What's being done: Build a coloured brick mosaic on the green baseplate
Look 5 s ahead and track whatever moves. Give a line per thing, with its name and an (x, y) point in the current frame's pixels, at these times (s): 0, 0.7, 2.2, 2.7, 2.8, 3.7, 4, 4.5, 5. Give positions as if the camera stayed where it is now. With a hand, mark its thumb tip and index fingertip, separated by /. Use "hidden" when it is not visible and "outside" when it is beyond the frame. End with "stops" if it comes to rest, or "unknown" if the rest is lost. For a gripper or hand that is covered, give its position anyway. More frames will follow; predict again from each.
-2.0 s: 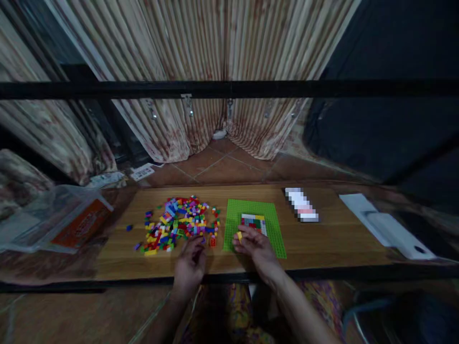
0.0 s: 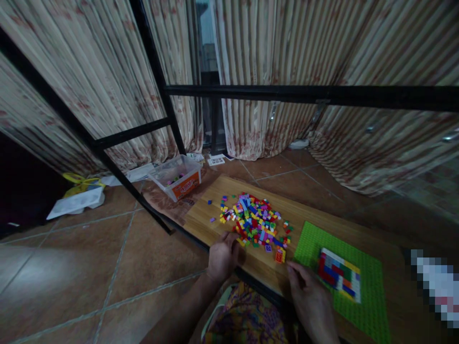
long yellow brick: (240, 242) (254, 251) (254, 251) hidden hidden hidden hidden hidden hidden
blue brick: (210, 203) (210, 203) hidden hidden hidden hidden (278, 259) (308, 298) (354, 304)
pile of coloured bricks: (255, 223) (255, 223) (263, 223) stops
left hand: (236, 244)/(241, 239) (211, 221)/(214, 218) (242, 215)/(243, 212) (243, 226)/(244, 218) (240, 225)/(240, 217) (254, 226)/(256, 225) (279, 262)/(282, 258) (309, 301)/(316, 288) (287, 274)/(291, 268)
right hand: (290, 269)/(286, 266) (278, 274)/(272, 269) (277, 278)/(268, 273) (257, 262)/(248, 257) (264, 260)/(257, 255) (282, 276)/(272, 273) (301, 278)/(293, 267) (324, 307)/(312, 295) (372, 316)/(359, 308)

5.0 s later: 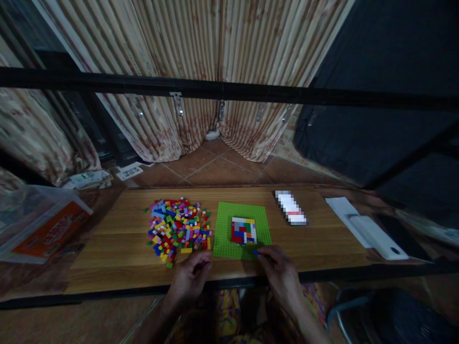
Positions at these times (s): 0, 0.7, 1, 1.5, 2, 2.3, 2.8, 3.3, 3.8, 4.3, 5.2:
blue brick: (255, 252) (237, 263) (223, 267) (218, 271) stops
left hand: (209, 264)/(212, 256) (211, 266)/(214, 259) (213, 270)/(215, 260) (215, 274)/(220, 271) stops
right hand: (261, 254)/(257, 253) (243, 265)/(238, 264) (229, 269)/(224, 268) (223, 272)/(218, 272) stops

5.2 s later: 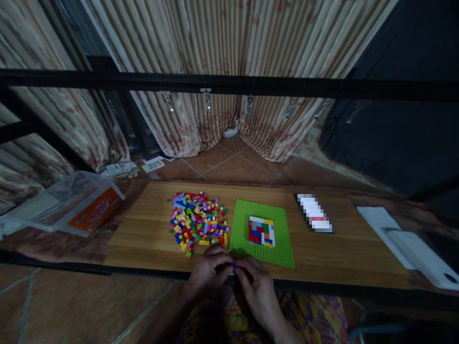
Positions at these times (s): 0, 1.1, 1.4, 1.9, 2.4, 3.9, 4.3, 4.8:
blue brick: (234, 265) (269, 244) (264, 243) (268, 242) stops
left hand: (229, 267)/(235, 266) (230, 264)/(234, 266) (230, 264)/(235, 267) (231, 264)/(235, 266) (230, 264)/(235, 266) (231, 263)/(235, 267) (230, 264)/(234, 267) (198, 253)/(203, 250)
right hand: (238, 269)/(232, 268) (274, 248)/(271, 245) (268, 247)/(265, 244) (273, 245)/(269, 243) (272, 245)/(268, 241) (269, 235)/(275, 233) stops

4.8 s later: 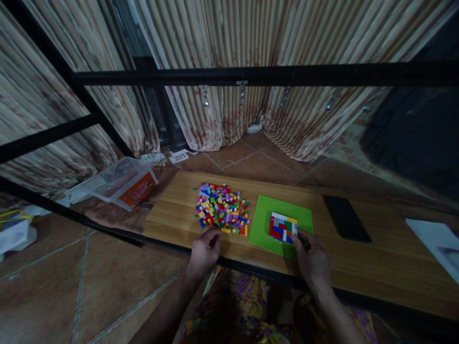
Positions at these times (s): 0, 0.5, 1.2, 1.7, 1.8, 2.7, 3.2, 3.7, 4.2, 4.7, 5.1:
small red brick: hidden (225, 223) (239, 229) (261, 256) (263, 257) (275, 237) (281, 233) stops
left hand: (220, 238)/(225, 236) (224, 227)/(230, 223) (240, 223)/(236, 224) (267, 257)/(263, 258) (266, 256)/(262, 257) (276, 241)/(279, 242) (281, 235)/(283, 237) (280, 234)/(281, 237) (281, 239)/(284, 238) (277, 239)/(283, 237) (276, 239)/(283, 238)
right hand: (293, 235)/(297, 233) (296, 237)/(297, 234) (300, 239)/(297, 234) (265, 256)/(257, 252) (270, 256)/(263, 255) (324, 257)/(320, 249) (320, 251)/(315, 242) (320, 251)/(314, 242) (318, 252)/(311, 242) stops

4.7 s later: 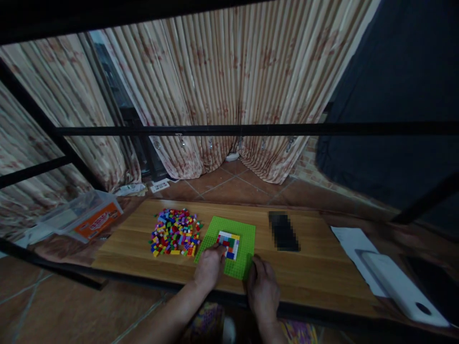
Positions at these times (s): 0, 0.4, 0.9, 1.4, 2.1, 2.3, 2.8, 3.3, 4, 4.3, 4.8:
left hand: (220, 258)/(228, 255) (220, 257)/(227, 257) (222, 255)/(229, 251) (219, 257)/(224, 252) (219, 264)/(229, 255) (220, 266)/(229, 256) (220, 265)/(229, 256) (215, 261)/(223, 245) (223, 267)/(222, 248) (211, 274)/(215, 256) (168, 264)/(174, 256)
right hand: (253, 267)/(252, 259) (252, 267)/(251, 258) (252, 268)/(251, 260) (253, 268)/(254, 261) (253, 269)/(254, 261) (253, 269)/(255, 261) (252, 269)/(255, 262) (253, 269)/(257, 261) (256, 268)/(261, 262) (238, 259)/(246, 255) (198, 252)/(199, 246)

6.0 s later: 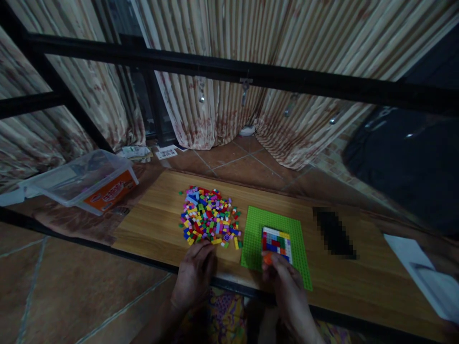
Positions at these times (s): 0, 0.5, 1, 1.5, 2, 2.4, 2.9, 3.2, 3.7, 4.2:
orange brick: (268, 259) (303, 254) (304, 248) (268, 232) stops
right hand: (272, 256)/(263, 255) (306, 250)/(305, 245) (303, 248)/(302, 242) (269, 231)/(268, 231) (273, 228)/(267, 227) (267, 232)/(267, 228) (266, 233)/(266, 228) (266, 234)/(266, 228) (266, 234)/(264, 227) (267, 230)/(263, 227)

